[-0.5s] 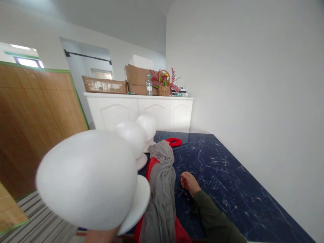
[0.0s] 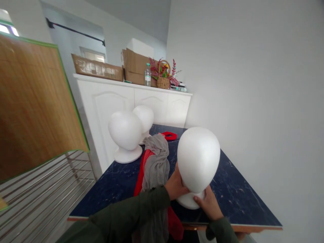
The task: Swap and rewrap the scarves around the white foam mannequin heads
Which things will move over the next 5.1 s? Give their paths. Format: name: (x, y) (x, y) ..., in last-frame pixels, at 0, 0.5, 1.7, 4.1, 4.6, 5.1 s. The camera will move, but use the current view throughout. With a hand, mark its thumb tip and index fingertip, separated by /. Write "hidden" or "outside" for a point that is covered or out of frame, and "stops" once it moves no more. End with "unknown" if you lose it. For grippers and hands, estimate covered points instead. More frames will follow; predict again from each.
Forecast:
white foam mannequin head: (197, 164) (202, 172) hidden (203, 170) stops
gray scarf: (156, 172) (156, 172) (150, 185) (173, 180) (206, 223) (190, 217)
right hand: (195, 195)/(200, 178) (193, 198)/(196, 184) unknown

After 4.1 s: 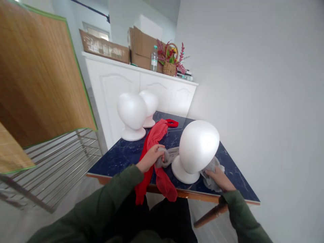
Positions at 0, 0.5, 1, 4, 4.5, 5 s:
white foam mannequin head: (197, 150) (197, 150) (197, 150) hidden (210, 119) (213, 120)
gray scarf: (171, 155) (194, 186) (182, 182) hidden (202, 146) (204, 149)
coral pink scarf: (158, 142) (158, 142) (158, 142) hidden (164, 138) hidden
left hand: (164, 153)/(166, 148) (191, 210)/(200, 194) (186, 211)/(193, 202) unknown

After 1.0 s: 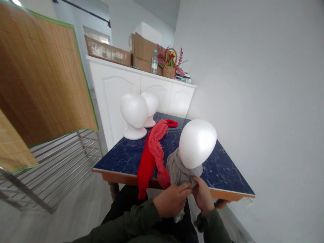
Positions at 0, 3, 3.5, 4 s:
white foam mannequin head: (196, 145) hidden (208, 118) (211, 119)
gray scarf: (182, 174) hidden (201, 144) (203, 147)
coral pink scarf: (158, 152) hidden (164, 137) hidden

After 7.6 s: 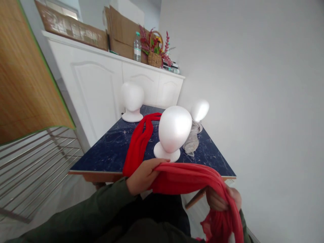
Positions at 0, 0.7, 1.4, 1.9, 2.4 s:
coral pink scarf: (190, 178) (157, 183) (181, 75) (187, 157) (166, 164)
left hand: (162, 168)/(170, 164) (113, 163)/(114, 166) (133, 55)/(125, 54) (156, 146)/(156, 148) (162, 163)/(168, 160)
right hand: (226, 190)/(222, 204) (212, 205)/(209, 203) (220, 103)/(217, 110) (182, 146)/(180, 147) (174, 159)/(176, 155)

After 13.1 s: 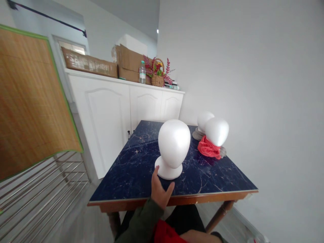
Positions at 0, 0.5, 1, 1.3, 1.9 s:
red scarf: hidden (191, 228) (172, 213) (175, 203) (178, 197)
left hand: (172, 182)/(159, 167) (163, 228)/(172, 217) (144, 199)/(148, 199) (151, 199)/(155, 200) (145, 191)/(152, 184)

